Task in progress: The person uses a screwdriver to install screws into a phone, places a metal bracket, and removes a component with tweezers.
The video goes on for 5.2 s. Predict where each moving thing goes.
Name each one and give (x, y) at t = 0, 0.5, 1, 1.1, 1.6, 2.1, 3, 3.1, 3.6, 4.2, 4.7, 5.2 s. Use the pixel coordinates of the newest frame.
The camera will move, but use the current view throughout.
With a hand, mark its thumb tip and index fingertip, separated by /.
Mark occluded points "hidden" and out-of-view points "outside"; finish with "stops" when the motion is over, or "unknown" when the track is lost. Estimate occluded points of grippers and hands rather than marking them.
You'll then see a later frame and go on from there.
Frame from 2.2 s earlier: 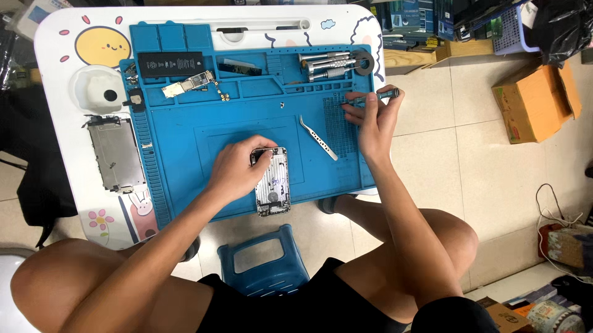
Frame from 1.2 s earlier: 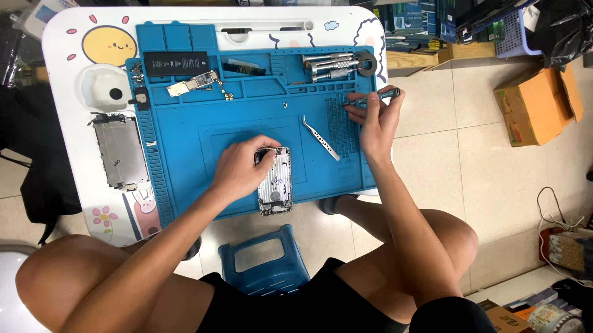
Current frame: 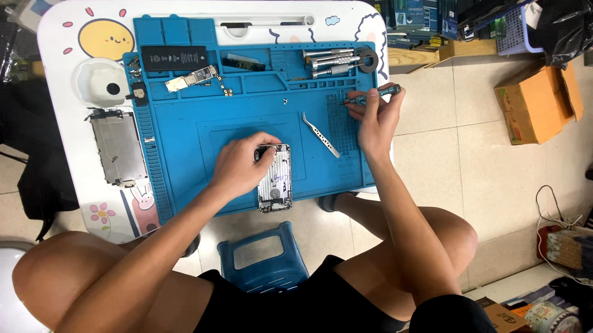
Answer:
blue precision screwdriver: (373, 95) (374, 95) (369, 88) (355, 87) (290, 102) (269, 103) (273, 100) (275, 99) (282, 100) (272, 106) stops
left hand: (273, 154)/(279, 144) (273, 155)/(279, 145) (264, 151)/(269, 145) (261, 151)/(268, 147) (247, 137)/(247, 126) (242, 132)/(242, 122) (239, 133)/(240, 124) (233, 127)/(236, 119) (247, 132)/(249, 127) (242, 128)/(246, 125) (245, 127)/(249, 124) (242, 126)/(247, 120)
right hand: (374, 89)/(378, 85) (377, 89)/(381, 83) (378, 79)/(378, 72) (364, 79)/(362, 75) (295, 96)/(293, 90) (275, 94)/(272, 90) (279, 92)/(277, 87) (283, 89)/(280, 84) (287, 95)/(291, 90) (274, 102)/(282, 94) (269, 105)/(279, 96) (274, 101)/(286, 92)

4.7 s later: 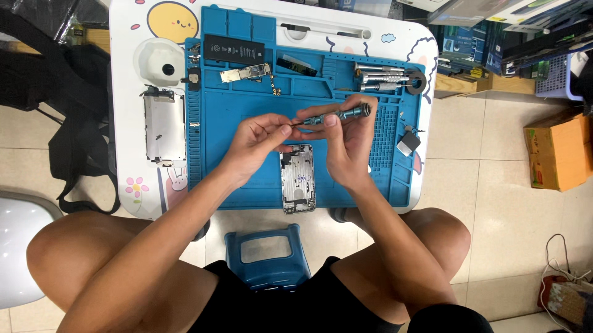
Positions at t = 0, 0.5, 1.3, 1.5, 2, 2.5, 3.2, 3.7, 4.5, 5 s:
left hand: (292, 128)/(295, 126) (290, 127)/(294, 122) (289, 122)/(295, 117) (290, 125)/(295, 120) (276, 121)/(278, 118) (261, 120)/(266, 112) (292, 134)/(305, 122) (297, 135)/(302, 130) (295, 131)/(296, 124) (295, 132)/(297, 125)
right hand: (331, 114)/(342, 107) (335, 110)/(345, 103) (336, 105)/(345, 100) (331, 106)/(339, 100) (339, 105)/(346, 99) (343, 104)/(348, 99) (340, 104)/(343, 97) (340, 106)/(342, 98) stops

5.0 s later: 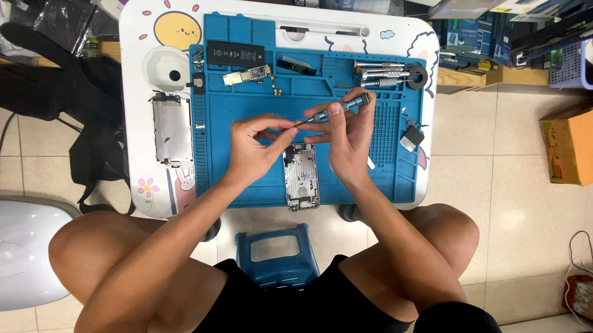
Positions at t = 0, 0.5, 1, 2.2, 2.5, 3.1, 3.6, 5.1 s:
blue precision screwdriver: (335, 110) (337, 111) (338, 112) (340, 116) (339, 115) (369, 113) (373, 118) (340, 150)
left hand: (295, 130)/(296, 123) (299, 127)/(298, 121) (298, 128)/(298, 122) (301, 130)/(300, 122) (305, 132)/(301, 118) (303, 153)/(301, 142) (307, 150)/(307, 143) (296, 153)/(306, 141)
right hand: (336, 106)/(343, 98) (343, 105)/(349, 102) (344, 106)/(350, 102) (344, 111)/(352, 106) (345, 109)/(351, 106) (376, 107)/(382, 103) (379, 111)/(384, 107) (336, 151)/(342, 141)

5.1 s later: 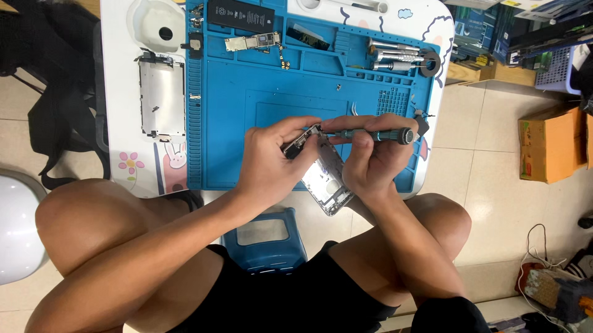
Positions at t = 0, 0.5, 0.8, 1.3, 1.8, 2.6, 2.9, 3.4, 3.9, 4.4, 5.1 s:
blue precision screwdriver: (367, 136) (364, 133) (361, 131) (359, 130) (354, 119) (351, 120) (351, 114) (361, 122) (350, 119) (355, 114) (350, 112)
silver phone rear housing: (321, 172) (320, 170) (320, 170) (320, 170) (320, 173) (318, 188) (316, 192) (316, 202) stops
left hand: (311, 136)/(324, 123) (310, 135)/(322, 123) (310, 134)/(322, 123) (312, 134)/(321, 123) (311, 132)/(322, 124) (314, 149)/(325, 141) (314, 151)/(324, 143) (321, 159)/(332, 151) stops
right hand: (364, 137)/(368, 126) (358, 134)/(360, 125) (354, 132)/(358, 123) (349, 129)/(355, 121) (339, 114)/(346, 105) (338, 128)/(364, 104) (344, 117)/(364, 85) (340, 131)/(381, 90) (344, 126)/(361, 98) (351, 120)/(368, 84) (354, 119)/(364, 83)

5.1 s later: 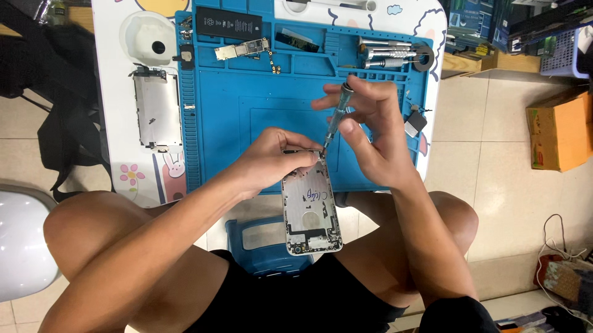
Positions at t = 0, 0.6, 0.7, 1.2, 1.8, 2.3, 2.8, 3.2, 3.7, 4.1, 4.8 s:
blue precision screwdriver: (338, 115) (337, 115) (336, 117) (338, 125) (316, 138) (319, 148) (318, 148) (316, 149) (305, 146) (350, 98) (304, 97)
silver phone rear housing: (310, 202) (308, 203) (308, 200) (301, 173) (280, 152) (283, 150) (283, 152) (283, 152) (271, 150) (264, 156) (268, 164)
left hand: (313, 160)/(325, 154) (312, 160)/(324, 154) (310, 159)/(323, 153) (297, 144)/(304, 132) (271, 134)/(279, 122) (275, 136)/(281, 126) (276, 138)/(283, 127) (273, 133)/(278, 123) (261, 136)/(266, 126) (236, 144)/(243, 122) (244, 147)/(254, 136)
right hand: (343, 121)/(350, 84) (333, 126)/(348, 86) (330, 128)/(347, 87) (334, 129)/(352, 107) (320, 137)/(315, 137) (313, 152)/(318, 138) (316, 149)/(325, 149) (309, 146)/(317, 142) (300, 147)/(305, 149) (347, 101)/(349, 92) (305, 91)/(301, 91)

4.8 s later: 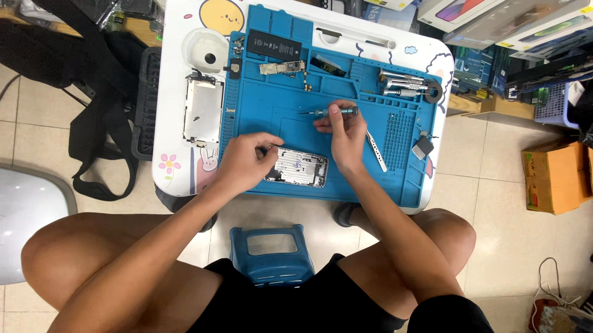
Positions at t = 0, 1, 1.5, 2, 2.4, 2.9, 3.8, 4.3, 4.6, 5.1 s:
blue precision screwdriver: (332, 112) (378, 103) (360, 117) (362, 119) (365, 119) (365, 121) (362, 122) stops
silver phone rear housing: (295, 166) (326, 151) stops
left hand: (274, 150)/(283, 142) (302, 163)/(310, 139) (330, 140)/(332, 121) (335, 137)/(336, 127) (330, 133)/(332, 129) (330, 135)/(330, 137) (326, 138)/(325, 140) (325, 137)/(324, 140) (326, 137)/(325, 141) (321, 134)/(321, 140)
right hand: (334, 107)/(329, 107) (383, 91)/(374, 97) (364, 108)/(354, 115) (364, 111)/(354, 117) (366, 111)/(357, 118) (361, 114)/(356, 118) (360, 115)/(355, 119) (357, 116)/(353, 119) (353, 119)/(353, 119) (356, 122)/(377, 101)

